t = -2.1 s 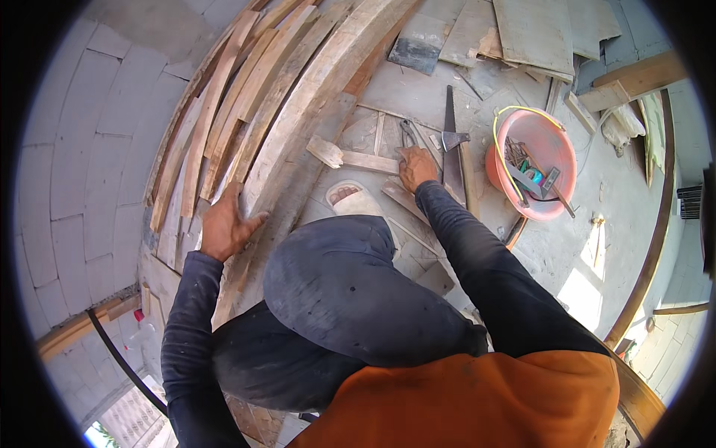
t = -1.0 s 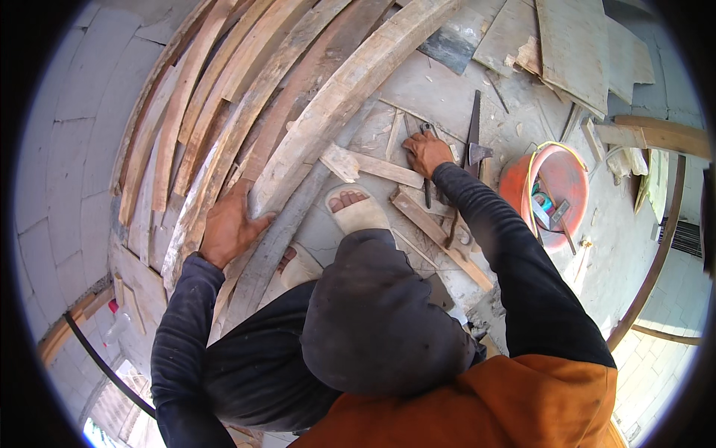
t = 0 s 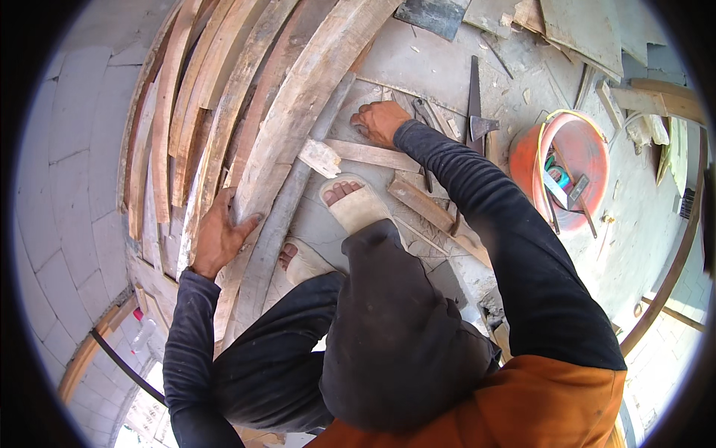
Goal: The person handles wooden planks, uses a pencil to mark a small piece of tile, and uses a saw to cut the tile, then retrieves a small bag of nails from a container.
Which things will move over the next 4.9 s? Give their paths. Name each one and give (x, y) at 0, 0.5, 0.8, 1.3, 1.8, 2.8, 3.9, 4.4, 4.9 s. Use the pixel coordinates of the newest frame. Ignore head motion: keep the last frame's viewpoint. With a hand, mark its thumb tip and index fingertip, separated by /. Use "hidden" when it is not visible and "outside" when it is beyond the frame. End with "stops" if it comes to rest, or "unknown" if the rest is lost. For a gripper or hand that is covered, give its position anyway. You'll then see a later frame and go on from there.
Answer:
long weathered wooden plank: (280, 140) (272, 146) (280, 141) (283, 147) (288, 139) (301, 181) (302, 116) (304, 119) (296, 121)
left hand: (255, 218)/(235, 190) (253, 216)/(230, 185) (263, 212)/(233, 182) (263, 222)/(234, 181) (298, 208)/(245, 157) (315, 225)/(274, 180) (299, 169)/(260, 136) (301, 167)/(268, 136) (298, 169)/(266, 128)
right hand: (365, 129)/(350, 124) (391, 115)/(388, 106) (378, 66)/(386, 68) outside/(357, 9) outside outside (373, 77)/(379, 90) (383, 81)/(388, 92) (385, 74)/(391, 85)

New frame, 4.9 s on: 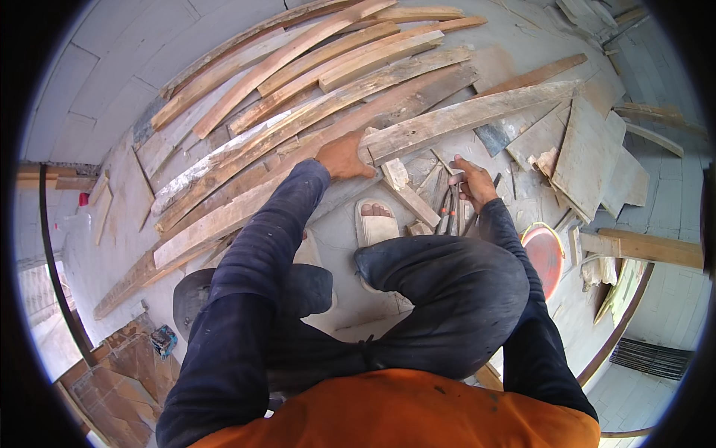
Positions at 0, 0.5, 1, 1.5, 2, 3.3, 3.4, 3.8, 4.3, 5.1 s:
long weathered wooden plank: (375, 146) (355, 141) stops
left hand: (374, 174)/(365, 134) (509, 161)/(491, 154) (137, 353)/(147, 327) (183, 338)/(190, 320) (195, 355)/(190, 336) (305, 335)/(292, 330) (303, 336)/(290, 331) (303, 339)/(289, 334) (286, 337)/(282, 335) (284, 342)/(283, 336)
right hand: (461, 157)/(454, 166) (513, 95)/(494, 62) (314, 224)/(323, 174) (355, 262)/(360, 231) (343, 273)/(346, 241) (306, 328)/(305, 317) (303, 323)/(306, 313) (312, 324)/(316, 314) (307, 340)/(311, 327) (307, 338)/(309, 329)

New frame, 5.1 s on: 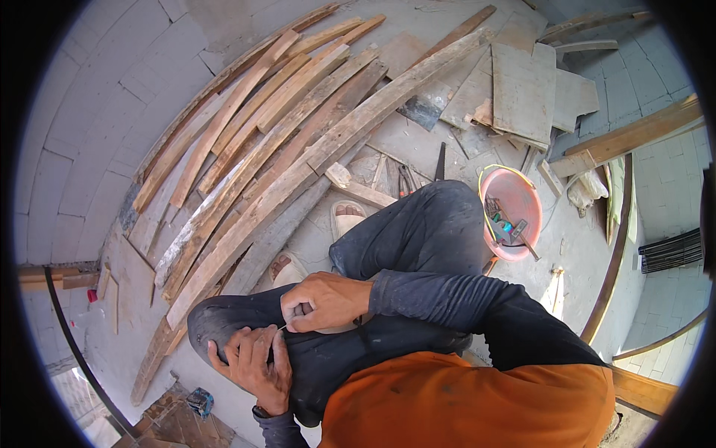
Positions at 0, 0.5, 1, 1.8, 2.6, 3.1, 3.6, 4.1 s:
left hand: (278, 336)/(275, 330) (283, 333)/(278, 328) (287, 338)/(284, 329) (288, 338)/(286, 337) (277, 329)/(270, 326) (279, 294)/(270, 295) (216, 303)/(201, 291) (209, 319)/(197, 304)
right hand: (296, 326)/(298, 321) (295, 320)/(294, 317) (295, 324)/(300, 335) (298, 327)/(303, 337) (293, 291)/(292, 279) (287, 300)/(289, 286) (289, 277)/(294, 270) (314, 280)/(299, 293)

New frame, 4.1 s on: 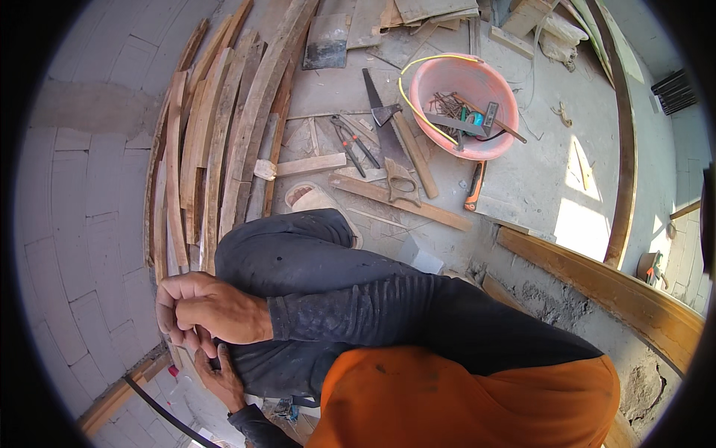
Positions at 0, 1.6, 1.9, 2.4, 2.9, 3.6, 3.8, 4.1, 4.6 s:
long weathered wooden plank: (246, 140) (246, 140) (246, 140) (246, 140) (246, 140) (246, 140) (246, 140) (210, 209) (219, 197)
short light-brown wooden board: (401, 202) (285, 106) (124, 122) (161, 253) (149, 259) (198, 201) (230, 200) (238, 184) (233, 180)
left hand: (219, 351)/(209, 344) (213, 361)/(203, 351) (141, 323)/(125, 298) (242, 266)/(222, 246) (210, 255)/(176, 242) (212, 247)/(226, 244) (235, 238)/(244, 243) (238, 231)/(229, 234) (239, 221)/(235, 226)
right hand: (179, 322)/(180, 332) outside/(400, 32) outside (243, 82)/(235, 113) (255, 68)/(231, 97) (230, 117)/(247, 142) (262, 115)/(276, 139) (266, 116)/(280, 138) (268, 115)/(280, 137)

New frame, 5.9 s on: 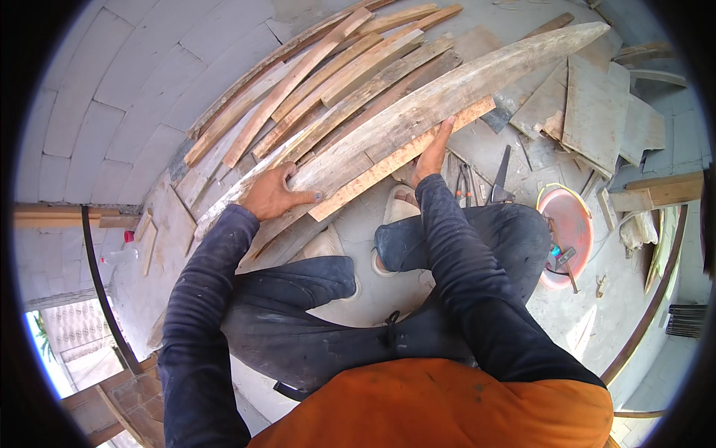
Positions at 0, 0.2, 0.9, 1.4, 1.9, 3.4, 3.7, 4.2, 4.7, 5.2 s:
long weathered wooden plank: (356, 157) (351, 161) (349, 178) (349, 181) (336, 182) (336, 179) (333, 171) (353, 155) (368, 148) (359, 150)
short light-brown wooden board: (403, 157) (393, 167) (412, 169) (413, 171) (411, 165) (417, 163) (460, 156) (539, 194) (538, 189) (529, 187)
left hand: (317, 199)/(291, 175) (318, 203)/(293, 180) (320, 220)/(294, 183) (325, 223)/(297, 176) (333, 223)/(303, 173) (325, 215)/(301, 188) (321, 208)/(298, 182) (330, 191)/(313, 166) (334, 186)/(319, 165) (344, 171)/(321, 166)
right hand: (451, 121)/(432, 122) (456, 122)/(434, 115) (475, 134)/(457, 123) (479, 137)/(458, 122) (475, 131)/(464, 121) (472, 122)/(456, 109) (514, 121)/(494, 123) (611, 165)/(586, 140) (606, 163)/(583, 141) (605, 152)/(580, 130)

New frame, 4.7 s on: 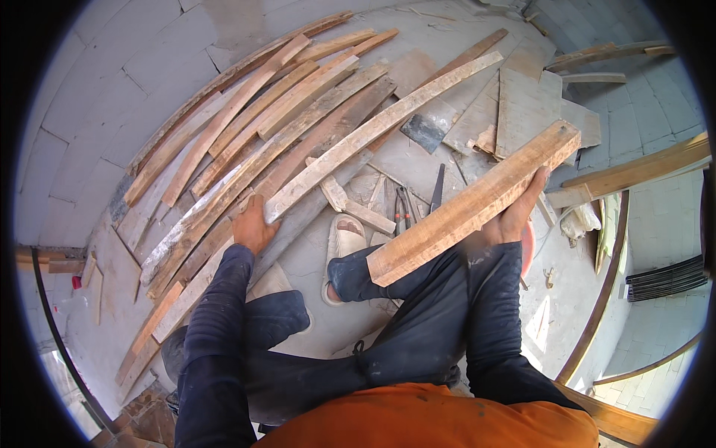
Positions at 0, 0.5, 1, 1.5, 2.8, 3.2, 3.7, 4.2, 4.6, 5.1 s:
long weathered wooden plank: (308, 179) (299, 181) (296, 181) (299, 184) (290, 203) stops
short light-brown wooden board: (479, 204) (470, 203) (468, 204) (456, 201) (302, 167) (300, 174) (299, 170) (295, 171) (296, 171) (305, 152)
left hand: (276, 219)/(259, 199) (285, 203)/(260, 199) (286, 215)/(261, 190) (289, 202)/(265, 192) (273, 218)/(257, 194) (279, 223)/(260, 197) (276, 222)/(259, 196) (275, 223)/(257, 196) (275, 223)/(257, 194) (267, 223)/(253, 192)
right hand: (545, 171)/(520, 154) (543, 163)/(517, 144) (542, 164)/(516, 145) (519, 155)/(493, 143) (341, 155)/(337, 116) (355, 151)/(341, 125) (351, 150)/(338, 128) (350, 153)/(335, 129) (317, 130)/(309, 130) (500, 150)/(491, 150)

